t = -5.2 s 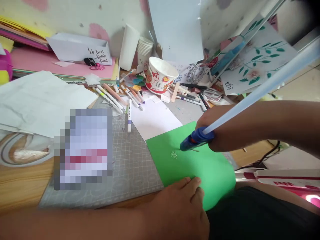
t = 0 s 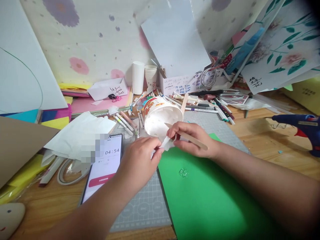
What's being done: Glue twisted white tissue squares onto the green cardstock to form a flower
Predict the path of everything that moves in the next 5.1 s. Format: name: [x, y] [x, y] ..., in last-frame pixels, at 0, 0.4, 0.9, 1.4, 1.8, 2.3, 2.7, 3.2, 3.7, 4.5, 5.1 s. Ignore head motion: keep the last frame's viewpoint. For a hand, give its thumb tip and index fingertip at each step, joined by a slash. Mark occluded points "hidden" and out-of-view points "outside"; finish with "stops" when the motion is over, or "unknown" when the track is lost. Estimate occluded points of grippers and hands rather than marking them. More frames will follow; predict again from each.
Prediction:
pointed wooden craft stick with green print: [187, 137] [190, 124] [183, 133] [181, 141] [180, 143] [180, 144] [195, 119] [177, 137] [183, 133] [192, 137] [194, 135]
white tissue square: [167, 142] [175, 158] [177, 158] [183, 160] [184, 164] [185, 165] [184, 165] [182, 162] [180, 165] stops
white tissue square: hidden hidden hidden hidden hidden hidden hidden hidden hidden [182, 144] [190, 154]
left hand: [158, 148]/[159, 152] [167, 160]/[166, 169] [172, 163]/[172, 169] [173, 163]/[174, 167] [175, 163]/[174, 167] [177, 162]/[175, 166] [172, 162]/[177, 163] [180, 171]/[187, 171] [178, 166]/[177, 172] [175, 163]/[177, 169] [177, 156]/[182, 157]
right hand: [175, 142]/[173, 141] [179, 120]/[170, 130] [170, 131]/[179, 141] [165, 142]/[179, 152] [166, 148]/[178, 153] [165, 148]/[180, 153] [182, 118]/[182, 123] [171, 141]/[166, 143] [173, 135]/[169, 137] [185, 145]/[183, 148] [186, 144]/[182, 147]

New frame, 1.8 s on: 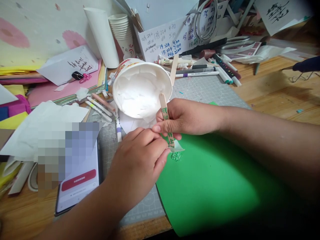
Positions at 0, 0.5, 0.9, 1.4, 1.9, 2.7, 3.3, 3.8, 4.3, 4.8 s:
pointed wooden craft stick with green print: [167, 122] [166, 124] [182, 81] [163, 115] [170, 109] [182, 111] [185, 108] [202, 56] [189, 116] [179, 124]
white tissue square: hidden hidden hidden hidden hidden [170, 123] [181, 135] stops
left hand: [165, 147]/[165, 151] [167, 146]/[166, 150] [160, 148]/[167, 147] [171, 157]/[180, 155] [168, 151]/[168, 156] [165, 147]/[168, 154] [166, 138]/[172, 138] [163, 137]/[171, 135] [168, 149]/[173, 155] [168, 150]/[170, 157]
right hand: [149, 131]/[166, 136] [142, 134]/[168, 136] [160, 80]/[166, 93] [155, 121]/[151, 125] [157, 114]/[153, 117] [175, 124]/[172, 128] [175, 122]/[170, 127] [176, 49]/[187, 75] [171, 109]/[184, 124] [163, 126]/[177, 136]

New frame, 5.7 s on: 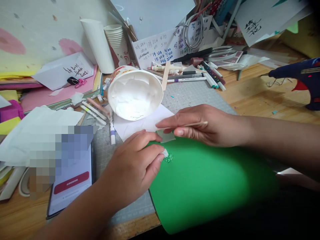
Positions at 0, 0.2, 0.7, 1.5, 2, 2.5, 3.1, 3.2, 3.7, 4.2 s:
pointed wooden craft stick with green print: [184, 126] [187, 135] [204, 107] [207, 115] [202, 132] [199, 131] [195, 132] [194, 133] [199, 131] [194, 135]
white tissue square: [165, 153] [165, 153] [164, 152] [179, 155] [175, 156] [173, 155] [170, 153] [169, 154] stops
white tissue square: [166, 136] [167, 133] [180, 135] hidden hidden hidden hidden hidden hidden hidden
left hand: [159, 152]/[165, 154] [162, 152]/[165, 155] [167, 155]/[170, 137] [164, 144]/[172, 149] [159, 145]/[166, 150] [164, 157]/[174, 161] [159, 148]/[164, 154] [159, 149]/[164, 155] [161, 148]/[163, 154] [161, 147]/[162, 155]
right hand: [173, 136]/[157, 130] [176, 141]/[165, 138] [189, 108]/[183, 119] [200, 110]/[179, 117] [191, 131]/[198, 141] [179, 135]/[189, 142] [176, 137]/[188, 143] [175, 139]/[188, 145] [189, 126]/[194, 134] [180, 137]/[187, 146]

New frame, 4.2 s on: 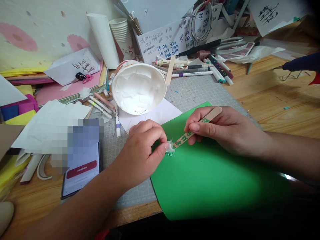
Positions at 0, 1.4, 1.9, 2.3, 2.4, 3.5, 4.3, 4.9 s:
pointed wooden craft stick with green print: [197, 127] hidden [168, 91] [203, 138] [207, 154] [200, 199] [200, 196] [198, 192]
white tissue square: hidden hidden [156, 111] [173, 161] [180, 173] [171, 160] [171, 159] [163, 164]
left hand: [164, 140]/[165, 147] [168, 155]/[169, 147] [161, 145]/[162, 137] [172, 165]/[170, 159] [172, 174]/[171, 179] [161, 160]/[160, 165] [156, 165]/[166, 172] [135, 135]/[138, 127]
right hand: [183, 128]/[189, 138] [149, 106]/[154, 104] [158, 107]/[165, 109] [181, 160]/[193, 164] [182, 168]/[194, 178] [191, 199]/[182, 192] [196, 207]/[184, 197] [204, 209]/[187, 198]

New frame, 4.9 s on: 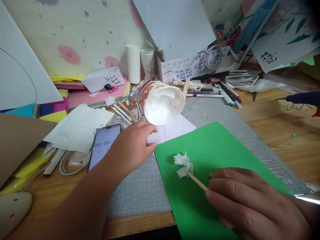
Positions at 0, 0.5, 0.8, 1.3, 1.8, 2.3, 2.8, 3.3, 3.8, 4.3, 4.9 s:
pointed wooden craft stick with green print: [220, 201] [233, 217] [237, 221] [229, 218] [216, 208] [214, 213] [230, 203] [226, 199] [224, 202] [227, 205] [246, 211]
white tissue square: [154, 138] [152, 141] [177, 177] [183, 169] [185, 169] [185, 169] [184, 171] [182, 172] [182, 171] [182, 172] [186, 172]
white tissue square: hidden hidden hidden hidden hidden hidden hidden hidden [166, 133] [179, 143] [186, 165]
left hand: [153, 143]/[156, 135] [157, 141]/[159, 146] [176, 166]/[176, 171] [177, 159]/[181, 164] [176, 160]/[182, 164] [176, 165]/[184, 166] [168, 165]/[178, 171] [173, 159]/[176, 165] [161, 136]/[166, 131] [167, 143]/[169, 150] [174, 164]/[178, 174]
right hand: [228, 216]/[208, 206] [220, 215]/[207, 206] [220, 217]/[207, 204] [226, 230]/[209, 214] [199, 199]/[199, 203] [199, 202]/[196, 202] [217, 202]/[204, 196] [213, 201]/[202, 196] [207, 202]/[197, 197] [213, 209]/[200, 199] [232, 212]/[211, 202]

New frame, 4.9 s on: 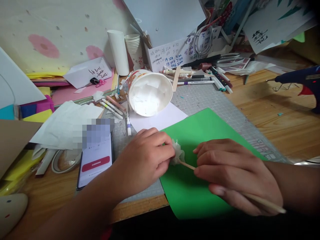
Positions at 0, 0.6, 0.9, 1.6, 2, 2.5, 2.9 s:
pointed wooden craft stick with green print: [227, 187] [212, 173] [208, 159] [214, 165] [219, 160] [207, 157] [210, 158]
white tissue square: [177, 153] [176, 153] [172, 152] [170, 154] stops
left hand: [165, 153]/[170, 161] [165, 153]/[169, 163] [158, 146]/[163, 152] [159, 152]/[165, 156] [160, 161]/[173, 164] [155, 180]/[170, 176] [160, 178]/[169, 161]
right hand: [214, 189]/[198, 182] [196, 172]/[190, 172] [190, 155]/[189, 162] [202, 167]/[192, 169] [209, 161]/[192, 159] [193, 158]/[185, 161] [206, 165]/[189, 160]

